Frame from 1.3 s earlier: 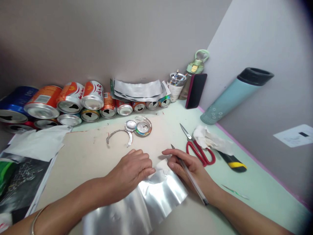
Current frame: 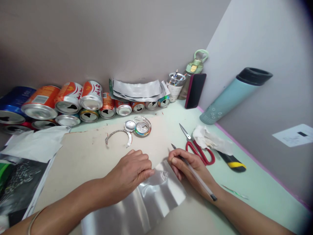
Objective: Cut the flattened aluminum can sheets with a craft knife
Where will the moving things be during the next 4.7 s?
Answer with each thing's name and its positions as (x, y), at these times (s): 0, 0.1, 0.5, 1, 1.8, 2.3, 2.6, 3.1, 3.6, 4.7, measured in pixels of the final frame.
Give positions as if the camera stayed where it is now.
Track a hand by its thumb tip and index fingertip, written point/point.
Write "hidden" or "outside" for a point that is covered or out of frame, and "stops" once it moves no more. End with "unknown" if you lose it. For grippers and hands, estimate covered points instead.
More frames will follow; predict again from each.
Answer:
clear ballpoint pen with black ends: (194, 172) (194, 172) (192, 172) (193, 170) (193, 168) (189, 171) (192, 172) (189, 172) (187, 173) (187, 173)
right hand: (169, 157)/(169, 164) (169, 155)/(170, 163) (167, 159)/(169, 165) (170, 156)/(163, 153) (171, 156)/(164, 149) (168, 161)/(163, 154) (170, 157)/(166, 161) (167, 162)/(166, 159) (166, 162)/(164, 159) (166, 163)/(163, 160)

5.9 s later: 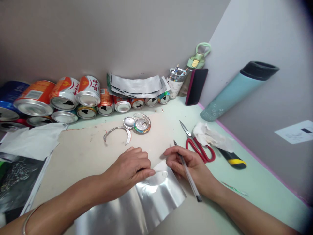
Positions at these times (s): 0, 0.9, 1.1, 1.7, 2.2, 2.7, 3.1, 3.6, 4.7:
flattened silver aluminum sheet: (134, 205) (126, 194) (125, 195) stops
clear ballpoint pen with black ends: (187, 170) (183, 174) (183, 175) (198, 172) (186, 158) (186, 162) stops
left hand: (157, 171)/(142, 176) (153, 208)/(158, 205) (155, 211)/(160, 197) (158, 212)/(161, 197) (157, 213)/(162, 196) (156, 208)/(161, 195) (157, 212)/(162, 196) (157, 213)/(162, 197) (155, 216)/(160, 198)
right hand: (166, 160)/(163, 157) (166, 163)/(162, 158) (165, 163)/(162, 159) (169, 169)/(169, 177) (166, 162)/(164, 169) (165, 166)/(164, 175) (164, 167)/(163, 176) (163, 168)/(166, 180) (165, 169)/(164, 179)

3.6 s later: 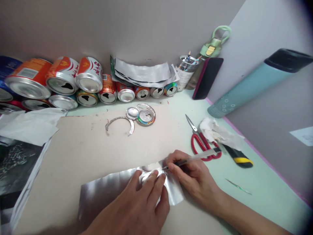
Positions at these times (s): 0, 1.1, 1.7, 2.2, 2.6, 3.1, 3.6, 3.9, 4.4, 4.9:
clear ballpoint pen with black ends: (192, 159) (194, 160) (192, 161) (194, 160) (192, 161) (192, 162) (193, 162) (193, 163) (192, 163) (202, 167)
right hand: (168, 162)/(170, 174) (170, 163)/(169, 173) (168, 165)/(167, 173) (171, 164)/(170, 176) (169, 166)/(169, 176) (169, 166)/(170, 177) (171, 167)/(170, 177) (169, 167)/(168, 176) (170, 168)/(171, 178) (172, 166)/(168, 170)

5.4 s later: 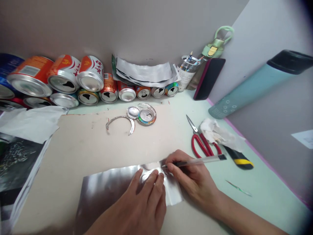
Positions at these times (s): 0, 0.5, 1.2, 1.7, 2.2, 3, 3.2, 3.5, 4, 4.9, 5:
clear ballpoint pen with black ends: (194, 161) (194, 161) (194, 162) (193, 162) (193, 164) (193, 164) (193, 165) (192, 165) (193, 165) (203, 162) (204, 170)
left hand: (160, 210)/(163, 188) (160, 210)/(164, 189) (160, 210)/(163, 188) (159, 208)/(162, 191) (157, 209)/(161, 192) (156, 215)/(162, 192) (156, 214)/(161, 193) (154, 214)/(161, 192) (155, 211)/(161, 192) stops
right hand: (169, 163)/(166, 170) (168, 163)/(167, 172) (169, 164)/(167, 173) (169, 164)/(167, 174) (168, 165)/(167, 174) (168, 168)/(167, 175) (167, 168)/(166, 175) (167, 170)/(168, 178) (168, 169)/(169, 178) (175, 163)/(174, 171) (173, 167)/(169, 171)

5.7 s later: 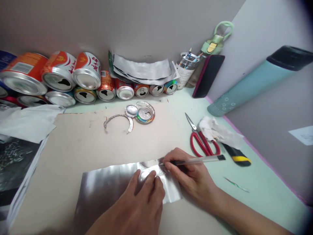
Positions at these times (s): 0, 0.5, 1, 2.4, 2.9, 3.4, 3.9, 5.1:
flattened silver aluminum sheet: (125, 185) (124, 186) (124, 185) (123, 187) (122, 187) (123, 187) (123, 187) (122, 175)
clear ballpoint pen with black ends: (192, 161) (192, 161) (191, 161) (191, 163) (190, 165) (191, 165) (191, 160) (190, 168)
left hand: (155, 206)/(160, 188) (156, 208)/(160, 189) (155, 207)/(160, 189) (153, 209)/(160, 190) (155, 209)/(161, 191) (155, 207)/(160, 191) (156, 208)/(161, 189) (152, 187)/(155, 180)
right hand: (167, 162)/(163, 167) (167, 163)/(165, 170) (167, 164)/(164, 170) (166, 167)/(166, 175) (165, 168)/(163, 175) (166, 168)/(164, 175) (168, 166)/(167, 175) (168, 162)/(167, 150)

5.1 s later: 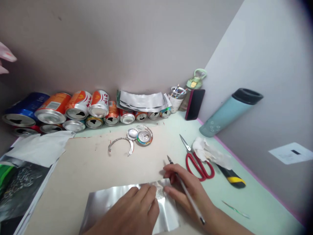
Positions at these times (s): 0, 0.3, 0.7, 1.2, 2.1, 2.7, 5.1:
flattened silver aluminum sheet: (123, 198) (130, 199) (129, 198) (127, 199) (127, 196) (129, 194) (138, 186)
clear ballpoint pen with black ends: (186, 191) (188, 189) (183, 187) (182, 196) (168, 188) stops
left hand: (151, 211)/(154, 204) (154, 210)/(159, 180) (151, 192)/(155, 183) (146, 199)/(152, 184) (148, 218)/(155, 170) (148, 216)/(154, 167) (147, 206)/(144, 181)
right hand: (165, 184)/(164, 171) (167, 180)/(166, 176) (170, 175)/(165, 169) (165, 187)/(161, 178) (178, 177)/(167, 164) (185, 103)/(204, 94) unknown

